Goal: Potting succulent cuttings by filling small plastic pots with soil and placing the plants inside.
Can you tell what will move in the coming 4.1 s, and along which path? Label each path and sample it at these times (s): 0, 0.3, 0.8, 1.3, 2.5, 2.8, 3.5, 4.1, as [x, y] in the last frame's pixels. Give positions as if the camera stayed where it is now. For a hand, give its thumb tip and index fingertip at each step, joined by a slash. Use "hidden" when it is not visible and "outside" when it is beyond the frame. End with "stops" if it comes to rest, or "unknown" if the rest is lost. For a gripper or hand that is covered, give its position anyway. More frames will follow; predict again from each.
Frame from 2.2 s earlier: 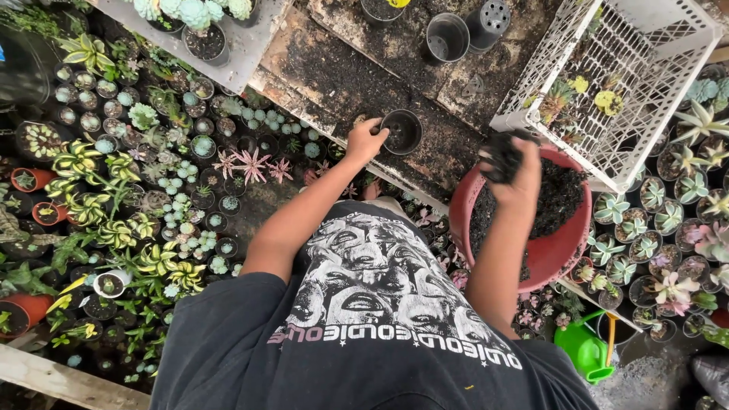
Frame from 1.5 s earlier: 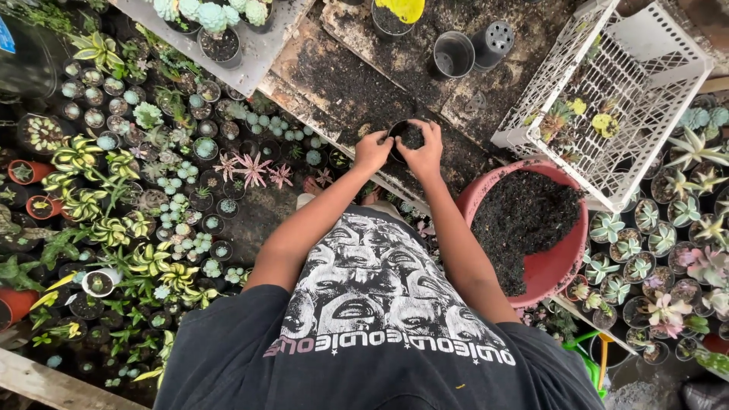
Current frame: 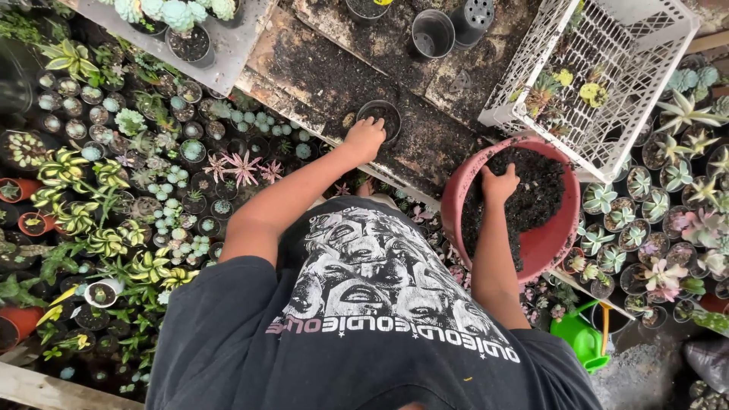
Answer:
left hand: [375, 145]/[382, 131] [387, 150]/[385, 131] [391, 138]/[370, 117] [378, 149]/[387, 143] [374, 150]/[388, 146] [375, 147]/[378, 137] [381, 154]/[383, 112] [380, 157]/[394, 120]
right hand: [480, 166]/[505, 165] [484, 175]/[495, 173] [486, 182]/[495, 179] [497, 188]/[507, 183] [408, 119]/[421, 108] [384, 113]/[388, 102] [390, 125]/[394, 106] [409, 127]/[412, 113]

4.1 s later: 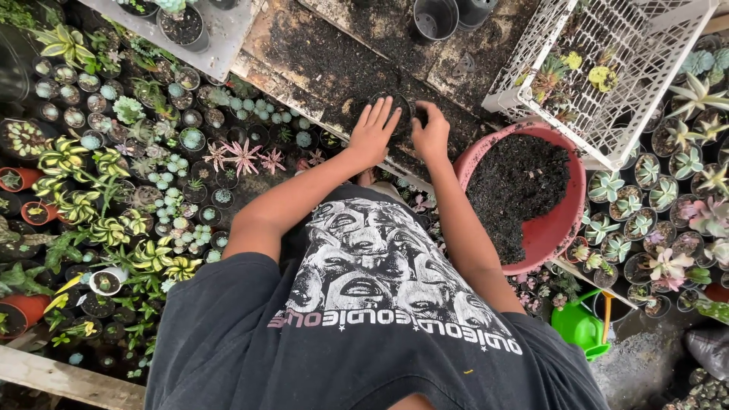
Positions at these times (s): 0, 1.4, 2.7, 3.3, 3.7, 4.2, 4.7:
small black plastic pot: [390, 114] [343, 85] stops
left hand: [385, 147]/[399, 109] [409, 124]/[406, 94] [356, 116]/[328, 86] [347, 119]/[365, 87] [365, 101]/[328, 73] [358, 107]/[366, 73] [383, 90]/[363, 52]
right hand: [415, 116]/[418, 101] [508, 180]/[523, 175] [380, 118]/[371, 108] [374, 84]/[374, 74] [376, 94]/[372, 73] [459, 139]/[466, 120] [623, 82]/[627, 73]

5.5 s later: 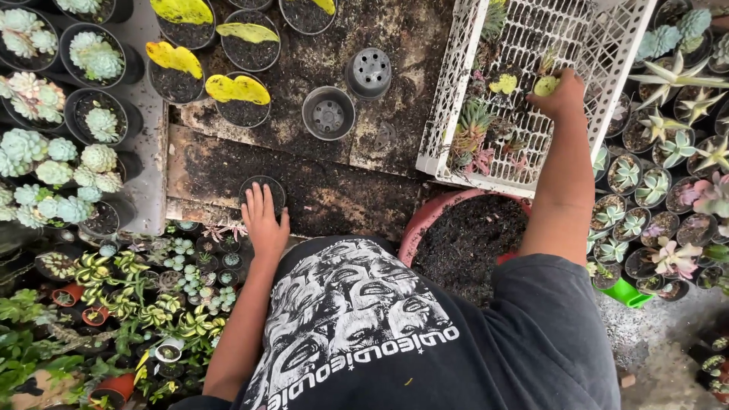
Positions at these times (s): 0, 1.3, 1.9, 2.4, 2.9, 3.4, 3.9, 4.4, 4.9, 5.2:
small black plastic pot: [262, 197] [262, 197] [262, 197] [262, 197] [270, 197] [282, 235] stops
yellow heart-shaped leaf cutting: [547, 85] [485, 163] [403, 236] [275, 235] [278, 238] [276, 241] [274, 245] [275, 242] stops
left hand: [284, 208]/[265, 185] [274, 229]/[270, 209] [280, 233]/[273, 220] [285, 248]/[263, 226] [258, 218]/[249, 213] [263, 255]/[251, 239] [259, 267]/[253, 253] [265, 258]/[257, 246] stops
right hand: [526, 95]/[556, 76] [467, 173]/[470, 167] [383, 258]/[395, 238] [270, 252]/[264, 233] [274, 252]/[273, 241] [272, 251]/[270, 240] [275, 257]/[274, 246] [278, 255]/[276, 246] [275, 246]/[276, 237] [273, 250]/[277, 237]

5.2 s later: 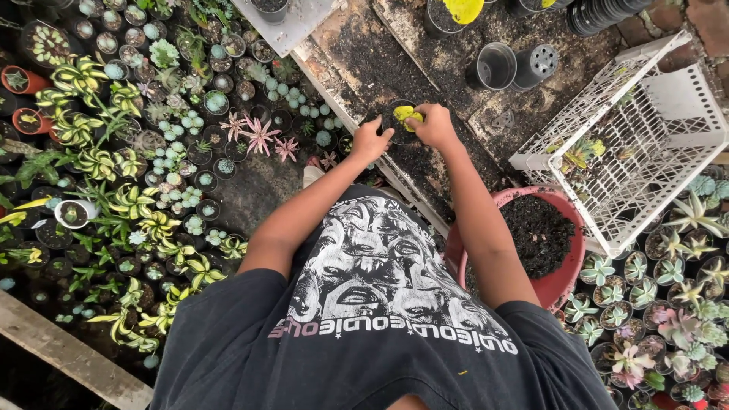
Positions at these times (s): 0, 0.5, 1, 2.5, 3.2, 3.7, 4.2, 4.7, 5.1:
small black plastic pot: [401, 122] [401, 123] [402, 123] [406, 121] [412, 108] [478, 60] [506, 30] stops
small black plastic pot: [494, 66] [494, 66] [494, 66] [495, 75] [535, 98] stops
yellow heart-shaped leaf cutting: [407, 115] [405, 115] [405, 116] [410, 117] [415, 103] [483, 53] [512, 23] stops
left hand: [390, 128]/[379, 117] [405, 140]/[379, 105] [402, 146]/[397, 117] [394, 119]/[367, 102] [392, 107]/[384, 106] [460, 57]/[452, 59] [486, 27]/[485, 35] [488, 39]/[485, 41] [430, 97]/[427, 92]
right hand: [406, 122]/[413, 116] [405, 122]/[409, 116] [405, 122]/[408, 117] [510, 89]/[509, 97] [474, 68]/[486, 52] [425, 120]/[432, 102] [430, 113]/[433, 97] [430, 108]/[433, 94] [440, 125]/[443, 113]

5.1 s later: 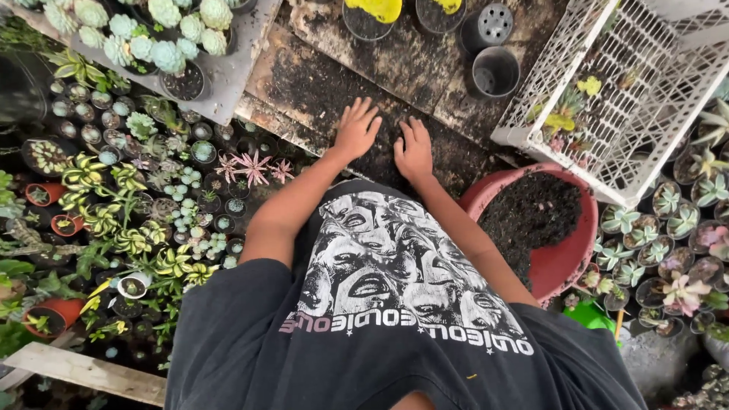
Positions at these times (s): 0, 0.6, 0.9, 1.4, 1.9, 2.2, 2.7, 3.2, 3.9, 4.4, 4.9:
small black plastic pot: [496, 72] [489, 74] [454, 135] [451, 143] [451, 143] [451, 143] [451, 143] [451, 143] [451, 143] [449, 144] [420, 173]
left hand: [379, 117]/[377, 107] [351, 150]/[350, 132] [349, 156]/[348, 139] [342, 127]/[330, 102] [370, 135]/[370, 116] [369, 136]/[375, 119] [372, 137]/[374, 119] [379, 138]/[380, 125] [449, 131]/[452, 122] [437, 143]/[423, 134] [404, 174]/[399, 167]
right hand: [401, 136]/[401, 121] [475, 97]/[474, 95] [433, 152]/[436, 148] [382, 182]/[415, 168] [378, 142]/[393, 120] [371, 134]/[369, 115] [377, 139]/[382, 121] [378, 134]/[378, 123] [480, 155]/[477, 153] [549, 205]/[564, 199] [521, 183]/[515, 180]

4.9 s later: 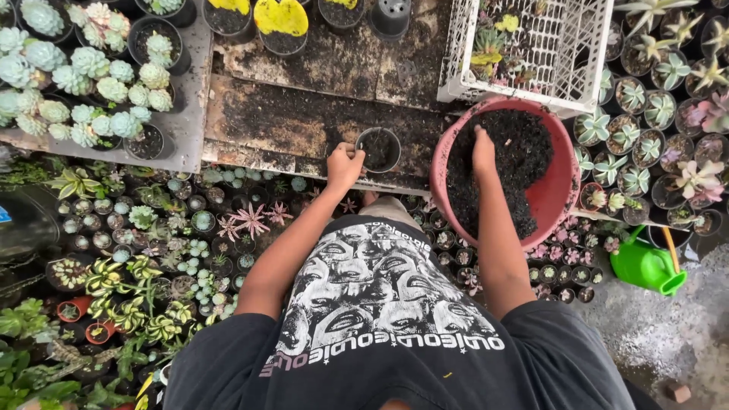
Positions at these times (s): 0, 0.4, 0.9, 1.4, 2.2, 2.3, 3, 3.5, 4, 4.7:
small black plastic pot: [377, 150] [419, 149] [493, 166] [503, 181] [487, 157] [469, 149] [356, 157] [356, 156] [353, 160] [355, 150]
left hand: [359, 154]/[356, 152] [398, 156]/[394, 145] [474, 168]/[472, 148] [492, 182]/[486, 165] [468, 163]/[464, 144] [450, 157]/[445, 138] [339, 164]/[333, 151] [381, 171]/[363, 151] [360, 183]/[341, 155] [369, 179]/[355, 143]
right hand: [474, 128]/[472, 129] [477, 135]/[465, 139] [586, 160]/[566, 150] [543, 182]/[535, 176] [452, 197]/[467, 190] [450, 193]/[466, 172] [494, 152]/[505, 142] [463, 140]/[465, 126] [355, 158]/[352, 142] [402, 141]/[399, 124]

